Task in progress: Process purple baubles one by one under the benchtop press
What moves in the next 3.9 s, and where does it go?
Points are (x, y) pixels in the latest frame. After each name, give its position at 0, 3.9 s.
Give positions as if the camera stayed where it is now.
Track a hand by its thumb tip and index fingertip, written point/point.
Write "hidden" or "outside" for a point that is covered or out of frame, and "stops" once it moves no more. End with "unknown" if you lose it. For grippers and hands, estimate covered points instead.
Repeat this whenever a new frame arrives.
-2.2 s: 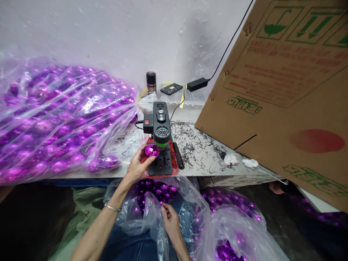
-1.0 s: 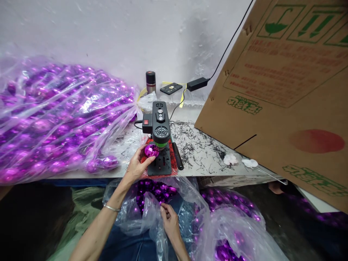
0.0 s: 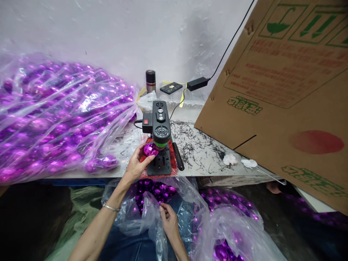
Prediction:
shiny purple bauble: (151, 149) (88, 159)
left hand: (154, 155)/(148, 144) (94, 153)/(90, 141)
right hand: (161, 207)/(157, 206) (139, 202)/(132, 198)

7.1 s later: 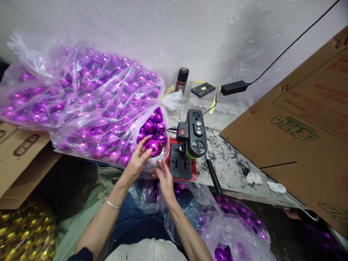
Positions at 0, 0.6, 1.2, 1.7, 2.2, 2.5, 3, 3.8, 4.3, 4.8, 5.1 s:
shiny purple bauble: (153, 148) (171, 159) (179, 159) (182, 160) (182, 161) (183, 162) (183, 162) (176, 184) hidden hidden hidden
black-handled press lever: (214, 176) (214, 176) (214, 176) (214, 176) (209, 180) (204, 181) (203, 180) (214, 181) (209, 180) stops
left hand: (153, 149)/(152, 139) (170, 156)/(167, 154) (181, 164)/(175, 153) (186, 167)/(181, 155) (187, 167)/(182, 155) (187, 168)/(182, 156) (187, 168)/(182, 156) (178, 197)/(175, 174) (167, 221)/(163, 227) (161, 183)/(168, 183) (161, 149)/(162, 139)

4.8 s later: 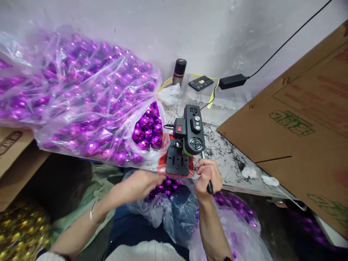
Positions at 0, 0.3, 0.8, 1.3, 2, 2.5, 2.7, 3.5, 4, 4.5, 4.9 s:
shiny purple bauble: (144, 145) (147, 145) (153, 145) (173, 158) (179, 159) (180, 159) (180, 158) (174, 176) hidden hidden hidden
shiny purple bauble: hidden hidden hidden (154, 144) (154, 144) (154, 144) (154, 144) (154, 144) (160, 141) (169, 158) (176, 157)
black-handled press lever: (208, 180) (207, 180) (207, 180) (213, 178) (203, 180) (201, 180) (200, 179) (210, 179) (208, 178) (216, 174) (215, 176)
left hand: (157, 181)/(165, 181) (157, 146)/(158, 135) (150, 141)/(154, 141) (178, 163)/(171, 151) (183, 164)/(178, 152) (183, 164)/(178, 151) (184, 164)/(179, 151) (176, 185)/(173, 167) (161, 145)/(160, 134) (174, 163)/(168, 151) (179, 163)/(178, 151)
right hand: (205, 167)/(195, 176) (204, 167)/(194, 176) (204, 168)/(194, 175) (209, 163)/(198, 172) (201, 171)/(191, 176) (202, 173)/(191, 177) (201, 173)/(191, 176) (209, 165)/(197, 176) (207, 167)/(196, 177) (213, 157)/(201, 171) (211, 160)/(199, 170)

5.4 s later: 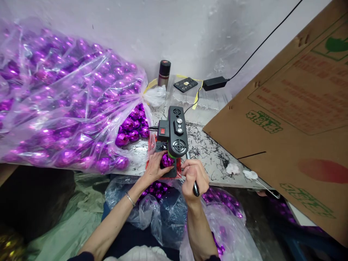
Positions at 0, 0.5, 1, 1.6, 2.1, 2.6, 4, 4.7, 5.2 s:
shiny purple bauble: (167, 160) (168, 161) (168, 160) (164, 179) hidden hidden hidden hidden hidden
shiny purple bauble: hidden hidden hidden hidden hidden (140, 139) (167, 160) stops
black-handled press lever: (194, 181) (186, 182) (186, 181) (192, 183) (189, 181) (190, 180) (192, 181) (185, 181) (188, 182)
left hand: (171, 165)/(168, 153) (172, 165)/(168, 154) (171, 164)/(168, 154) (165, 185)/(160, 163) (149, 130)/(147, 129) (148, 135)/(144, 129) (171, 165)/(166, 153) stops
right hand: (189, 168)/(180, 176) (185, 176)/(176, 178) (185, 175)/(176, 177) (191, 168)/(181, 178) (188, 170)/(179, 179) (189, 169)/(180, 179) (189, 169)/(179, 177) (187, 175)/(176, 179) (190, 172)/(179, 179)

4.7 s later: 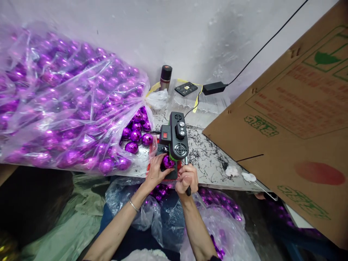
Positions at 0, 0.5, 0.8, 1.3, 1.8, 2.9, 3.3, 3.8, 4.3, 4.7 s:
shiny purple bauble: (169, 162) (168, 163) (167, 174) (164, 214) hidden hidden hidden hidden hidden hidden
shiny purple bauble: (131, 148) (131, 148) (131, 148) (135, 145) (160, 163) (168, 162) stops
black-handled press lever: (187, 183) (190, 183) (196, 183) (192, 183) (198, 181) (196, 183) (196, 183) (189, 184) stops
left hand: (172, 167)/(167, 155) (174, 168)/(169, 154) (168, 182)/(163, 162) (138, 149)/(134, 138) (165, 168)/(159, 157) (171, 169)/(168, 155) stops
right hand: (188, 177)/(178, 180) (192, 173)/(181, 180) (195, 168)/(185, 179) (190, 171)/(181, 180) (196, 166)/(185, 177) (193, 169)/(184, 179) (192, 169)/(183, 179) (189, 175)/(178, 180) stops

